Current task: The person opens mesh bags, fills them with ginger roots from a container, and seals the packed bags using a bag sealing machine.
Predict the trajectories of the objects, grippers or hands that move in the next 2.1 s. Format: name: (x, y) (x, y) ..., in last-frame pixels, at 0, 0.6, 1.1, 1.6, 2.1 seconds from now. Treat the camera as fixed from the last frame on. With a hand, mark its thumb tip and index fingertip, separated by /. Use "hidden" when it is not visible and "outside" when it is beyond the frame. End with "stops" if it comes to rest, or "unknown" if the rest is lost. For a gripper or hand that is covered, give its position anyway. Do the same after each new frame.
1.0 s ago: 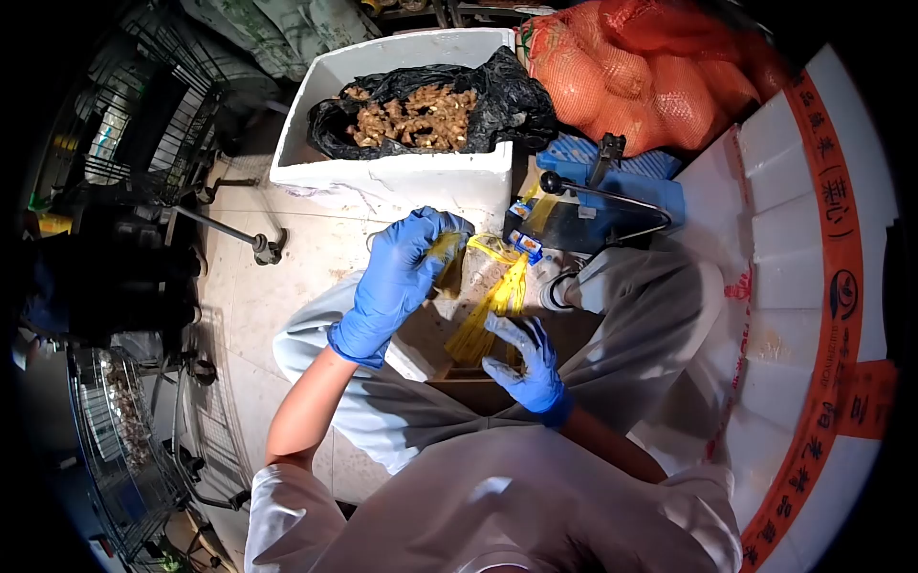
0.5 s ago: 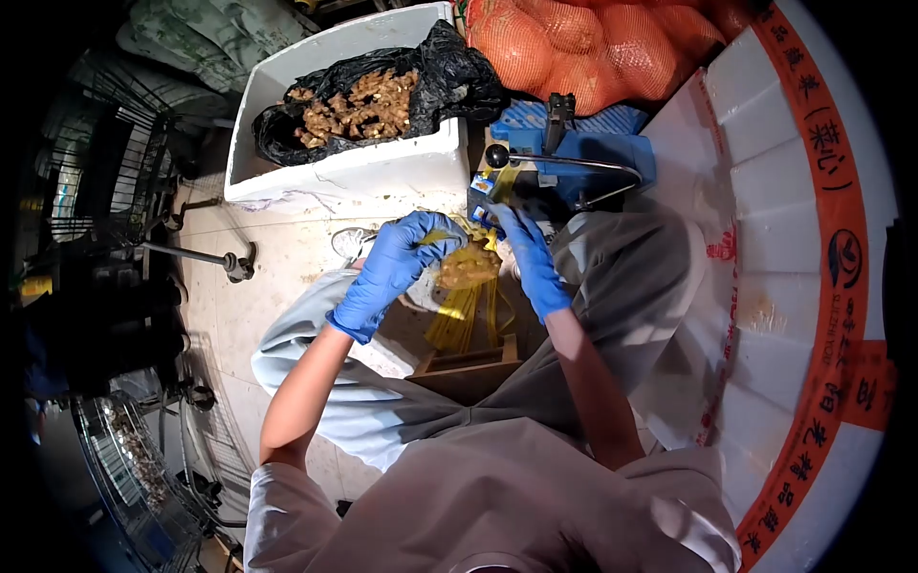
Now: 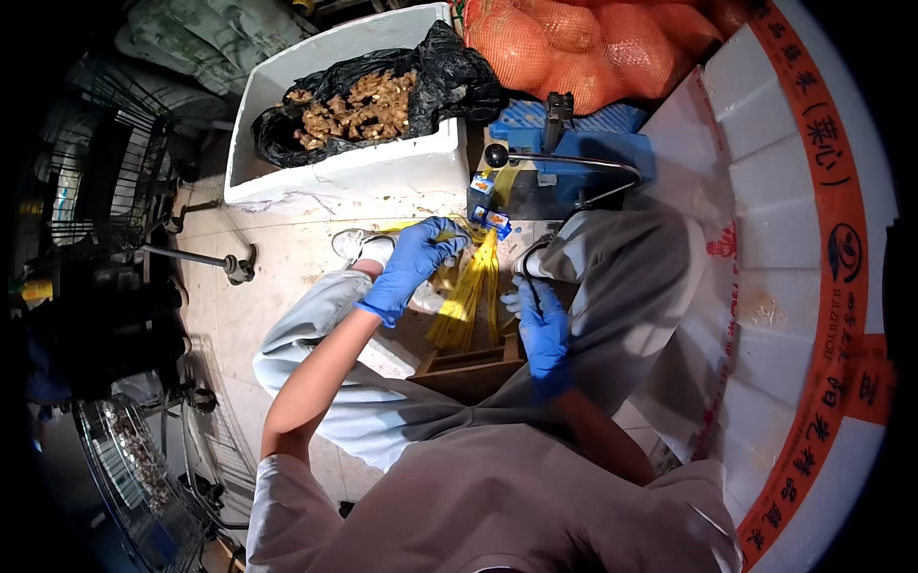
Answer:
yellow mesh bag of ginger: (449, 264) (518, 164) (523, 169) (501, 162) hidden
bag sealer metal lever with black knob: (562, 160) (562, 160) (546, 185) (493, 243) (579, 167)
left hand: (459, 242)/(460, 235) (525, 141)/(523, 132) (525, 142)/(525, 135) (517, 142)/(522, 138) (522, 148)/(531, 148)
right hand: (521, 290)/(517, 284) (527, 190)/(535, 168) (467, 182)/(467, 181) (427, 219)/(428, 221) (507, 169)/(512, 151)

